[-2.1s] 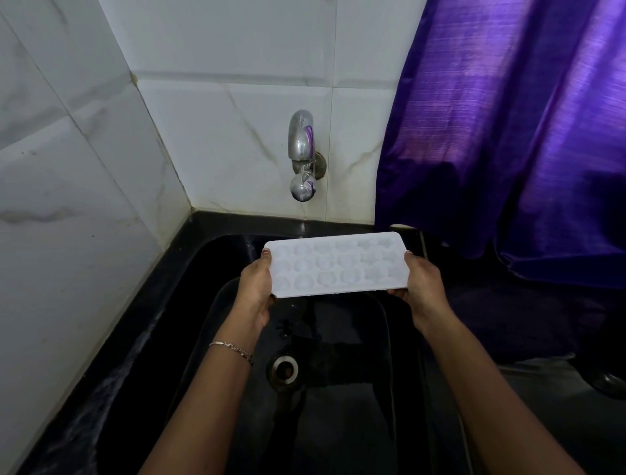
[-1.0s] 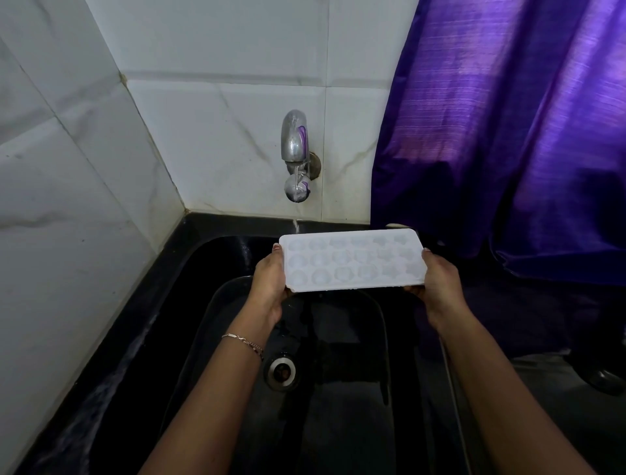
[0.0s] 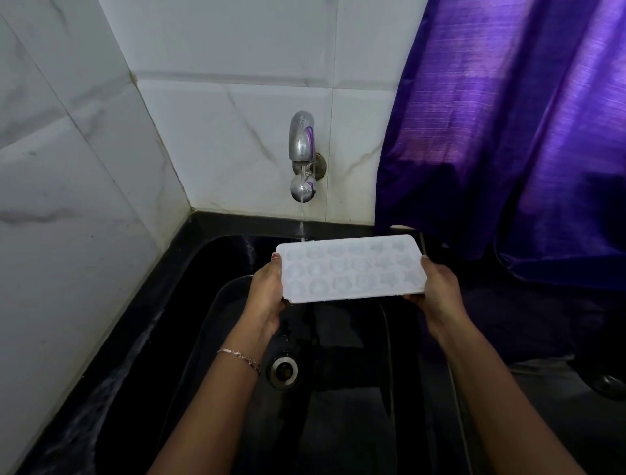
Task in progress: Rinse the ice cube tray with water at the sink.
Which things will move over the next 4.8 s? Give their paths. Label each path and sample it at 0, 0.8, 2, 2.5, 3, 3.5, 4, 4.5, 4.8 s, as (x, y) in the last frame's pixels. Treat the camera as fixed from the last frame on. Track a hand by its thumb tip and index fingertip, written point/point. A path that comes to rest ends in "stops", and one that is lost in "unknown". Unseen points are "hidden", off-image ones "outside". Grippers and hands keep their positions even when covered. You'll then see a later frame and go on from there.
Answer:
white ice cube tray: (351, 268) (239, 330) (255, 285) (260, 281) (273, 271) (274, 269) (287, 259) (292, 253) (294, 253)
left hand: (277, 254)/(301, 261) (159, 347)/(182, 341) (178, 300)/(197, 294) (183, 295)/(202, 290) (198, 282)/(214, 279) (199, 280)/(214, 276) (212, 262)/(229, 259) (219, 256)/(235, 254) (221, 255)/(237, 253)
right hand: (418, 259)/(408, 261) (308, 301)/(299, 301) (320, 261)/(312, 262) (324, 258)/(315, 259) (338, 251)/(329, 252) (338, 249)/(330, 251) (351, 245)/(344, 246) (355, 241)/(348, 240) (357, 242)/(350, 242)

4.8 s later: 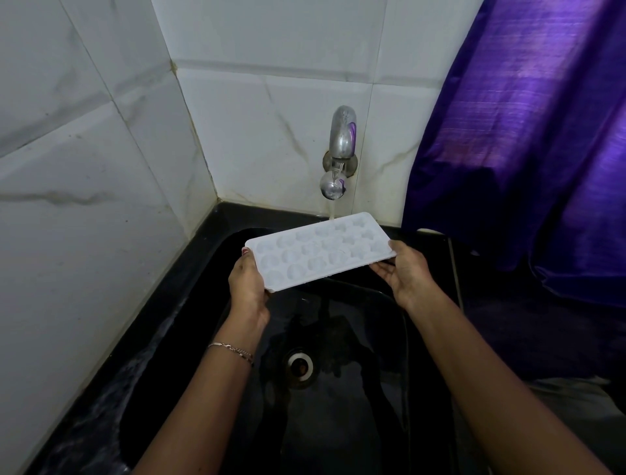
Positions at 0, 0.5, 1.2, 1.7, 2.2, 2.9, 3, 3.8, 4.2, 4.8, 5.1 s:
white ice cube tray: (320, 251) (333, 246) (341, 241) (338, 244) (358, 238) (358, 237) (359, 238) (384, 239) (382, 240) (379, 246) (338, 287)
left hand: (248, 248)/(263, 247) (261, 240)/(277, 241) (270, 232)/(284, 233) (268, 235)/(283, 236) (287, 227)/(302, 228) (286, 227)/(300, 228) (287, 227)/(301, 228) (309, 224)/(326, 227) (309, 226)/(326, 229) (304, 231)/(322, 234) (262, 281)/(280, 280)
right hand: (386, 243)/(378, 243) (401, 242)/(393, 241) (410, 238)/(402, 236) (408, 241)/(398, 238) (429, 240)/(419, 237) (428, 239)/(421, 237) (431, 240)/(421, 237) (456, 245)/(449, 239) (456, 246)/(448, 241) (452, 251)/(442, 247) (411, 283)/(399, 279)

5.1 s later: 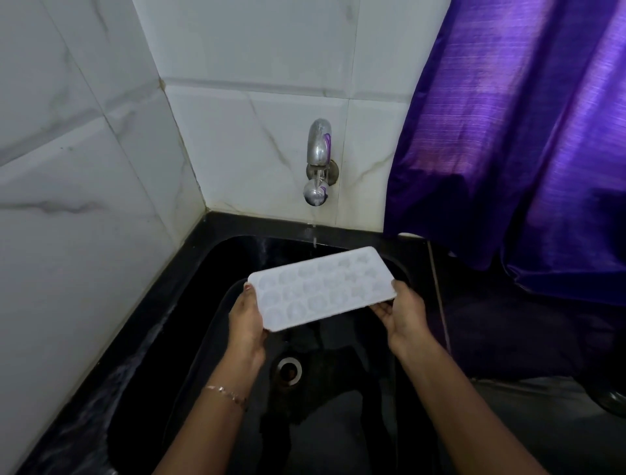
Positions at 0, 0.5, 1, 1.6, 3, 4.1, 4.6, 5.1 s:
white ice cube tray: (322, 288) (244, 328) (249, 287) (258, 277) (279, 255) (291, 246) (295, 243) (298, 246)
left hand: (249, 285)/(267, 284) (165, 348)/(180, 343) (177, 307)/(193, 303) (189, 296)/(202, 291) (210, 265)/(224, 262) (225, 253)/(240, 252) (229, 248)/(243, 248) (233, 251)/(246, 250)
right hand: (390, 282)/(379, 279) (312, 312)/(301, 308) (319, 274)/(308, 270) (330, 263)/(317, 260) (348, 247)/(341, 242) (358, 243)/(353, 238) (360, 240)/(356, 234) (365, 242)/(360, 238)

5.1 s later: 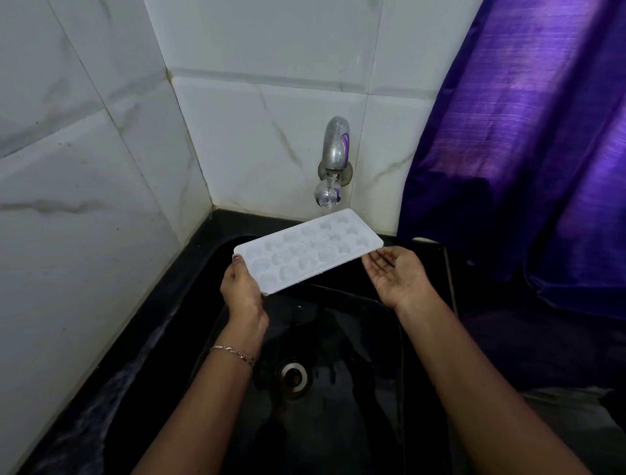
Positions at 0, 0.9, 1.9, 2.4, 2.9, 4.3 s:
white ice cube tray: (308, 251) (330, 241) (342, 250) (353, 246) (353, 248) (371, 248)
left hand: (239, 254)/(252, 253) (263, 233)/(274, 235) (274, 240)/(287, 242) (285, 232)/(301, 235) (284, 233)/(300, 237) (302, 232)/(317, 238)
right hand: (379, 249)/(374, 244) (396, 251)/(389, 246) (410, 264)/(404, 259) (420, 265)/(415, 259) (421, 265)/(416, 260) (437, 269)/(432, 262)

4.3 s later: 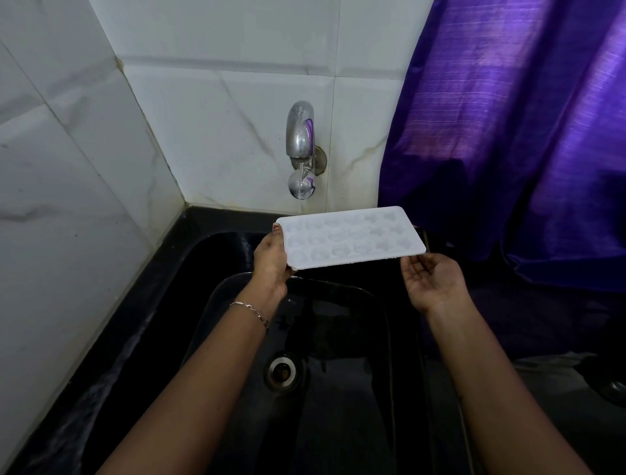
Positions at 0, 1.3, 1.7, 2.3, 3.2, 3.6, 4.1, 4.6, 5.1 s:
white ice cube tray: (349, 237) (242, 321) (235, 304) (236, 292) (277, 334) (299, 363) (319, 365) (323, 361) (320, 355)
left hand: (278, 225)/(294, 230) (157, 320)/(180, 318) (143, 305)/(167, 302) (144, 296)/(166, 294) (181, 328)/(213, 327) (194, 353)/(238, 349) (221, 357)/(258, 359) (225, 351)/(261, 352) (223, 339)/(261, 343)
right hand: (416, 254)/(410, 247) (335, 254)/(324, 255) (302, 170)/(302, 185) (304, 172)/(291, 179) (355, 304)/(335, 290) (376, 332)/(357, 313) (397, 331)/(377, 317) (396, 326)/(376, 309) (398, 322)/(377, 307)

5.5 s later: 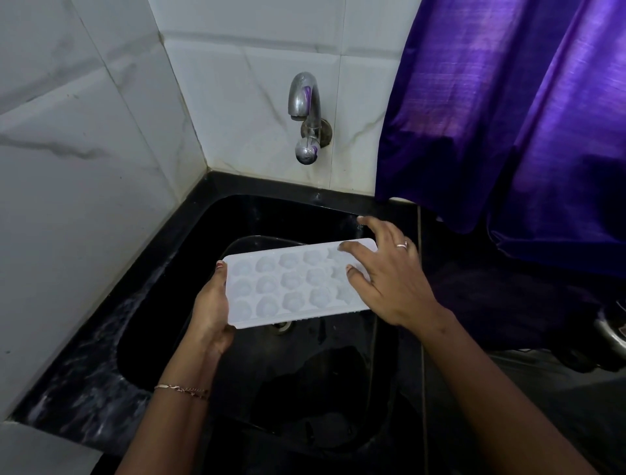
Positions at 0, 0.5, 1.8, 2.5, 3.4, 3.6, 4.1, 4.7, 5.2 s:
white ice cube tray: (304, 282) (306, 282) (317, 280) (319, 279) (323, 278) (324, 276) (334, 275) (334, 278) (340, 277)
left hand: (225, 260)/(251, 265) (226, 257)/(254, 266) (234, 251)/(265, 260) (234, 252)/(265, 261) (235, 253)/(267, 261) (236, 253)/(267, 260) (245, 251)/(274, 259) (246, 254)/(276, 263) (252, 254)/(277, 261)
right hand: (350, 267)/(341, 249) (348, 266)/(333, 258) (336, 263)/(323, 260) (338, 266)/(319, 261) (310, 267)/(294, 261) (318, 262)/(304, 262) (290, 272)/(285, 263) (295, 276)/(284, 266) (269, 281)/(271, 266)

